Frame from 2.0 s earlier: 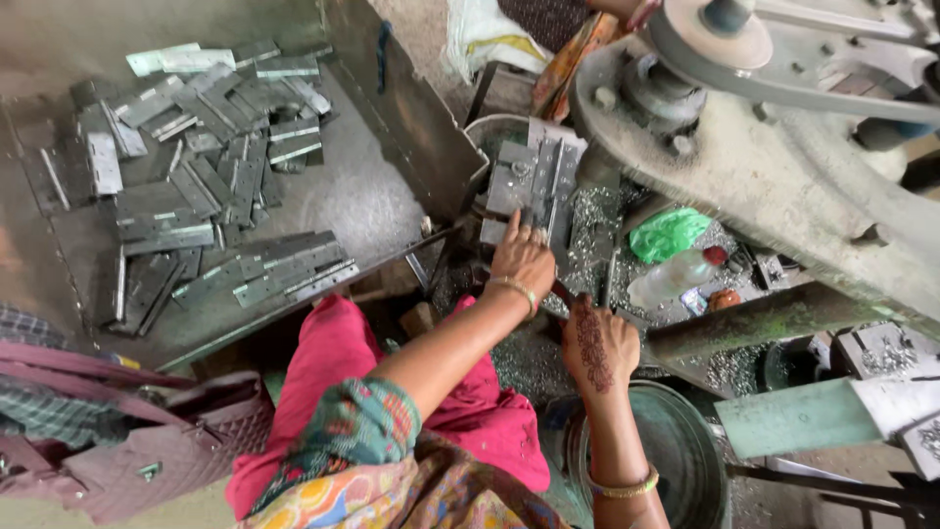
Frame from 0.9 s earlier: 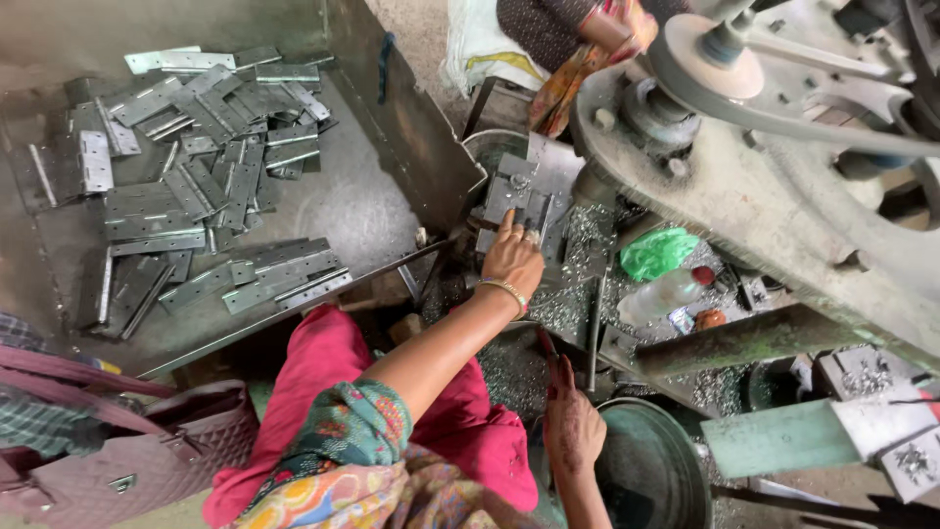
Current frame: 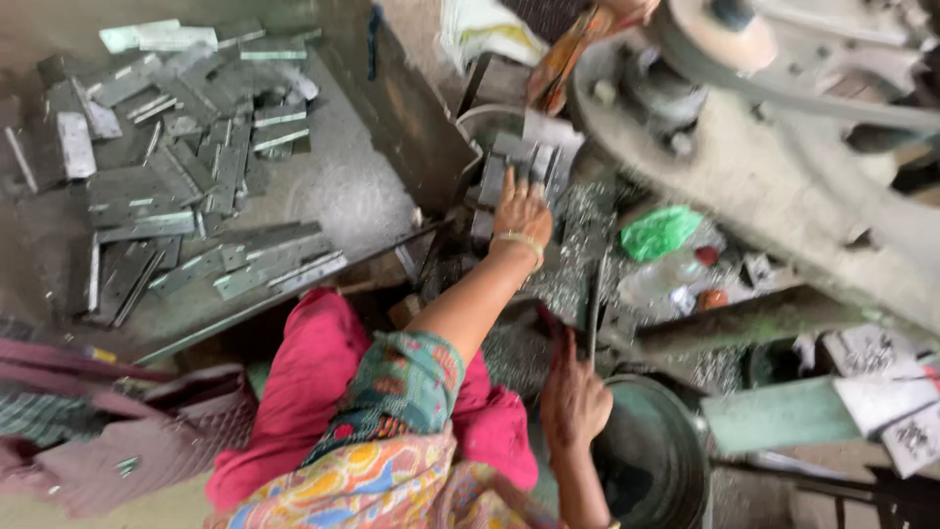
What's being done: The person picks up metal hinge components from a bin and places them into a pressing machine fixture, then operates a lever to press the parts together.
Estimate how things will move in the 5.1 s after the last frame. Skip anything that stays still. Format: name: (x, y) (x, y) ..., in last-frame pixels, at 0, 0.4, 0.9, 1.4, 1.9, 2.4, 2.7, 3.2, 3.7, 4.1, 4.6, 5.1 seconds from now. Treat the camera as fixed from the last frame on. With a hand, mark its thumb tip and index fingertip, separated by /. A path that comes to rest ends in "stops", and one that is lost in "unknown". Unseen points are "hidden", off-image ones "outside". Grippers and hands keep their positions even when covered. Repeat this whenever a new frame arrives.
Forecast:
curved dark red press lever: (552, 323) (546, 329) (542, 338) (548, 299) (543, 318) (546, 309) (544, 295) (542, 318) (539, 321) (537, 332) (535, 337) (517, 319)
steel hinge: hidden hidden hidden (533, 234) (527, 228) (521, 235) (525, 207) (529, 218) (528, 207) (533, 189) (536, 172) (524, 185)
left hand: (539, 210)/(531, 206) (537, 204)/(530, 200) (534, 195)/(527, 193) (520, 276)/(522, 246) (558, 244)/(549, 239) (522, 266)/(522, 244) (530, 235)/(526, 220) (513, 252)/(516, 237) (522, 240)/(511, 241) (529, 242)/(525, 223) (525, 242)/(527, 230) (250, 300)/(218, 261)
right hand: (562, 367)/(570, 329) (560, 360)/(570, 328) (550, 374)/(561, 337) (564, 323)/(568, 339) (560, 332)/(561, 348) (557, 318)/(558, 335) (563, 320)/(564, 330) (554, 348)/(561, 344) (551, 349)/(561, 342) (545, 376)/(555, 359) (544, 388)/(558, 362) (536, 379)/(552, 340)

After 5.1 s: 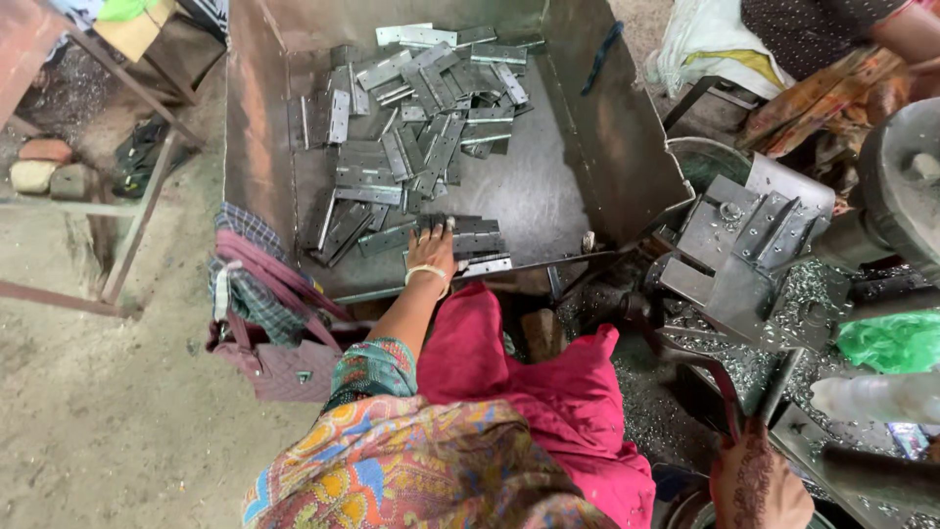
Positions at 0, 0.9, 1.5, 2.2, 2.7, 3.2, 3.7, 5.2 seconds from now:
curved dark red press lever: (715, 370) (726, 370) (729, 385) (739, 368) (749, 385) (725, 404) (734, 392) (757, 380)
steel hinge: (773, 231) (773, 231) (773, 231) (773, 231) (773, 231) (813, 211) (825, 187) hidden
steel hinge: (464, 229) (492, 218) (501, 221) (610, 216) (777, 284) (788, 262) (796, 247) hidden
steel hinge: (470, 244) (462, 225) (494, 233) (600, 227) (766, 291) (769, 300) hidden (764, 318)
left hand: (459, 258)/(448, 217) (487, 230)/(480, 225) (501, 234)/(496, 205) (600, 224)/(598, 208) (757, 326)/(764, 301) (743, 294)/(739, 293) (755, 300)/(742, 291) (735, 328)/(746, 321)
right hand: (719, 445)/(754, 411) (729, 441)/(758, 410) (736, 454)/(762, 417) (763, 424)/(755, 451) (762, 415)/(753, 428) (724, 444)/(742, 430) (731, 439)/(754, 418) (766, 411)/(765, 427)

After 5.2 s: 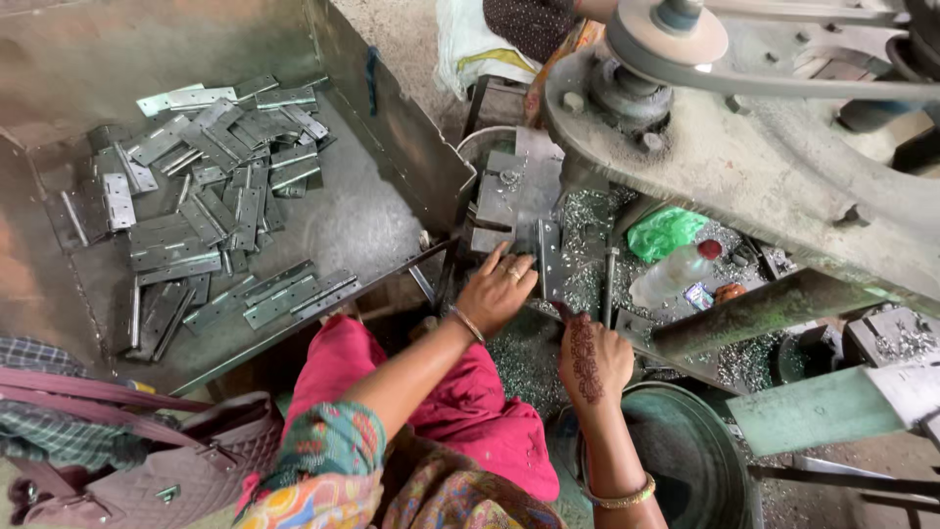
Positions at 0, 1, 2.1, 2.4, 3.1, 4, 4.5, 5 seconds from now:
curved dark red press lever: (561, 309) (558, 303) (564, 330) (558, 306) (549, 345) (557, 310) (560, 320) (556, 334)
steel hinge: (543, 259) (535, 231) (542, 204) (539, 196) (527, 183) (542, 191) (542, 191) (545, 171)
steel hinge: (279, 284) (279, 284) (279, 284) (279, 284) (279, 284) (367, 222) (536, 244) (535, 225)
steel hinge: (282, 301) (282, 301) (282, 301) (282, 301) (282, 301) (384, 241) (541, 257) (551, 250)
left hand: (529, 275)/(535, 267) (555, 266)/(526, 249) (533, 249)/(528, 253) (542, 245)/(534, 246) (543, 244)/(535, 230) (366, 220)/(363, 211) (555, 307)/(548, 268) (527, 250)/(528, 244)
right hand: (575, 329)/(580, 342) (582, 325)/(587, 342) (571, 367)/(584, 354) (576, 349)/(582, 349) (559, 393)/(576, 368) (584, 339)/(597, 361) (574, 334)/(577, 347) (568, 371)/(584, 334)

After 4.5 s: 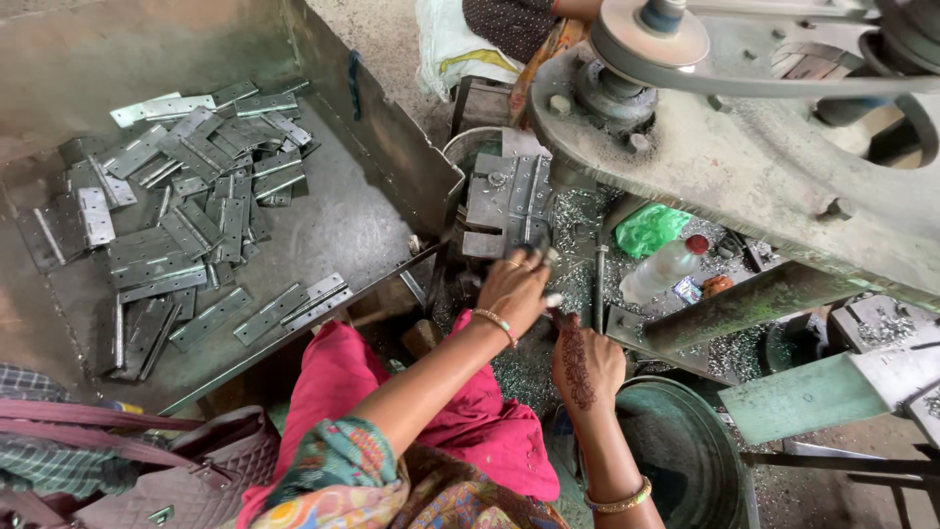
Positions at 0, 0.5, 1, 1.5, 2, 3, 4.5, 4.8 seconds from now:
curved dark red press lever: (557, 314) (553, 328) (559, 335) (559, 318) (555, 328) (560, 313) (554, 320) (553, 307)
steel hinge: (530, 185) (535, 167) (542, 166) (538, 149) (536, 162) hidden hidden hidden
steel hinge: (529, 240) (527, 221) (533, 217) (532, 198) (529, 210) (539, 191) hidden hidden
steel hinge: (535, 253) (544, 245) (544, 245) hidden hidden hidden (530, 222) (523, 241)
left hand: (551, 301)/(543, 263) (521, 247)/(522, 241) (521, 255)/(518, 255) (538, 247)/(529, 246) (534, 257)/(523, 264) (536, 222)/(531, 219) (547, 238)/(538, 226) (532, 296)/(515, 281)
right hand: (571, 327)/(574, 340) (566, 364)/(580, 327) (565, 379)/(580, 350) (574, 361)/(584, 335) (568, 369)/(564, 322) (578, 342)/(585, 357) (565, 350)/(568, 343) (563, 329)/(574, 330)

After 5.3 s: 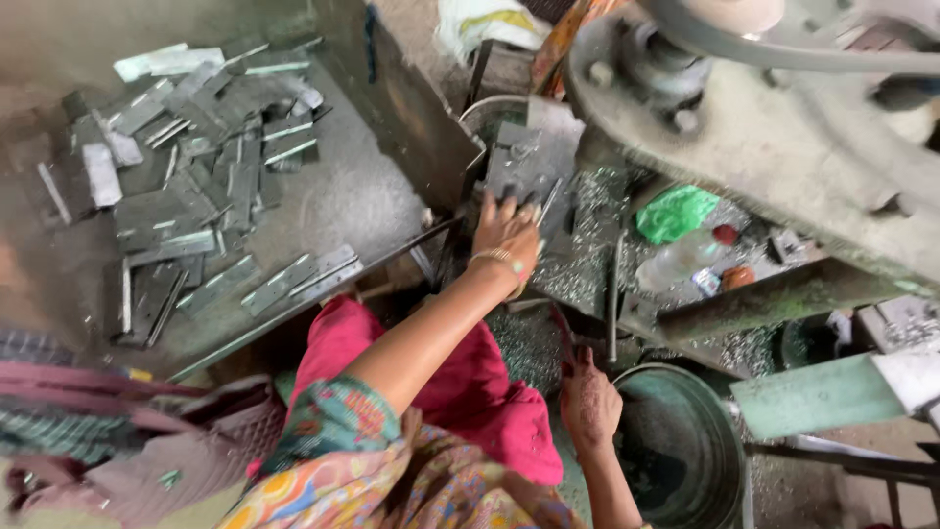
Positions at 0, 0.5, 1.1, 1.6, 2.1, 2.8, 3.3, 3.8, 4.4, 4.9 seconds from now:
curved dark red press lever: (562, 325) (552, 301) (562, 316) (555, 320) (548, 302) (553, 297) (556, 282) (559, 284) (562, 318) (574, 286)
steel hinge: (543, 203) (531, 190) (550, 162) (539, 153) (541, 167) (541, 167) (541, 167) (541, 167) (554, 147) (566, 137)
steel hinge: (278, 285) (278, 285) (278, 285) (278, 285) (254, 306) (266, 284) (477, 193) (541, 207) (547, 198) (551, 199)
steel hinge: (320, 264) (320, 264) (320, 264) (320, 264) (320, 264) (278, 288) (488, 194) (549, 217) (557, 229) hidden
left hand: (531, 239)/(532, 223) (539, 228)/(528, 223) (554, 211)/(552, 195) (561, 228)/(550, 209) (270, 305)/(263, 292) (263, 298)/(263, 293) (470, 218)/(465, 195) (539, 245)/(528, 225) (529, 236)/(527, 224) (545, 223)/(541, 212)
right hand: (564, 373)/(580, 356) (565, 336)/(580, 330) (570, 361)/(586, 336) (566, 364)/(584, 342) (571, 345)/(590, 341) (575, 338)/(598, 340) (580, 316)/(588, 332) (582, 313)/(584, 331) (569, 365)/(582, 334) (592, 307)/(600, 331)

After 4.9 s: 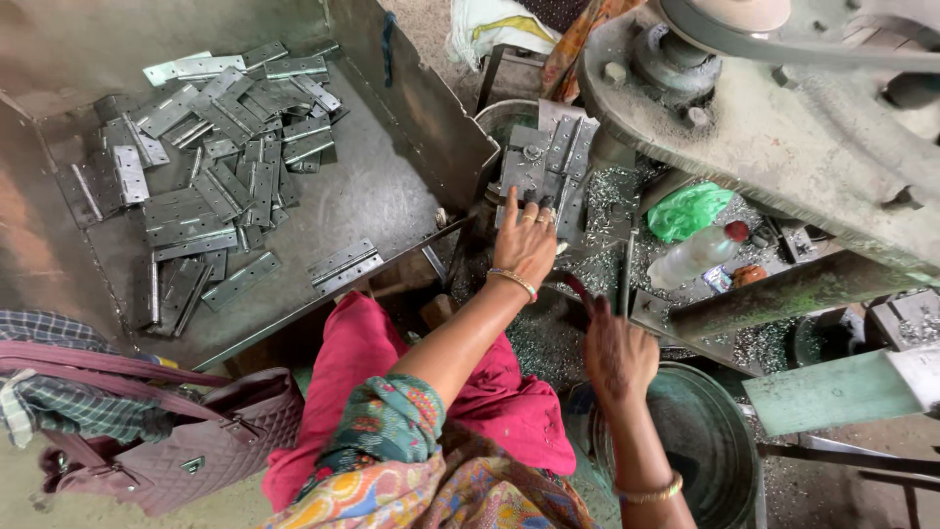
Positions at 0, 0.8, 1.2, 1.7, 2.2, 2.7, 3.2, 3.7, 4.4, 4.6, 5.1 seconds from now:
curved dark red press lever: (579, 289) (566, 286) (564, 294) (561, 293) (555, 295) (560, 294) (564, 277) (569, 298) (563, 305) (569, 317) (566, 328)
steel hinge: (571, 145) (556, 133) (557, 138) hidden hidden hidden hidden hidden hidden hidden hidden
steel hinge: (558, 201) (553, 191) (555, 186) (558, 170) (554, 161) hidden hidden hidden hidden hidden hidden
steel hinge: hidden hidden hidden hidden hidden (575, 206) (546, 219) (551, 211) (546, 173) (556, 171) (560, 163)
left hand: (551, 228)/(547, 218) (546, 236)/(534, 237) (548, 237)/(537, 240) (547, 215)/(540, 214) (539, 203)/(537, 190) (571, 218)/(586, 201) (536, 250)/(538, 232) (544, 248)/(538, 233) (551, 221)/(543, 219) (546, 230)/(544, 217) (553, 216)/(551, 195)
right hand: (597, 310)/(605, 334) (584, 308)/(593, 328) (583, 327)/(592, 308) (586, 324)/(590, 337) (570, 337)/(579, 326) (575, 323)/(579, 325) (577, 305)/(584, 315) (592, 329)/(596, 333) (579, 346)/(590, 330) (569, 364)/(582, 337) (573, 379)/(584, 348)

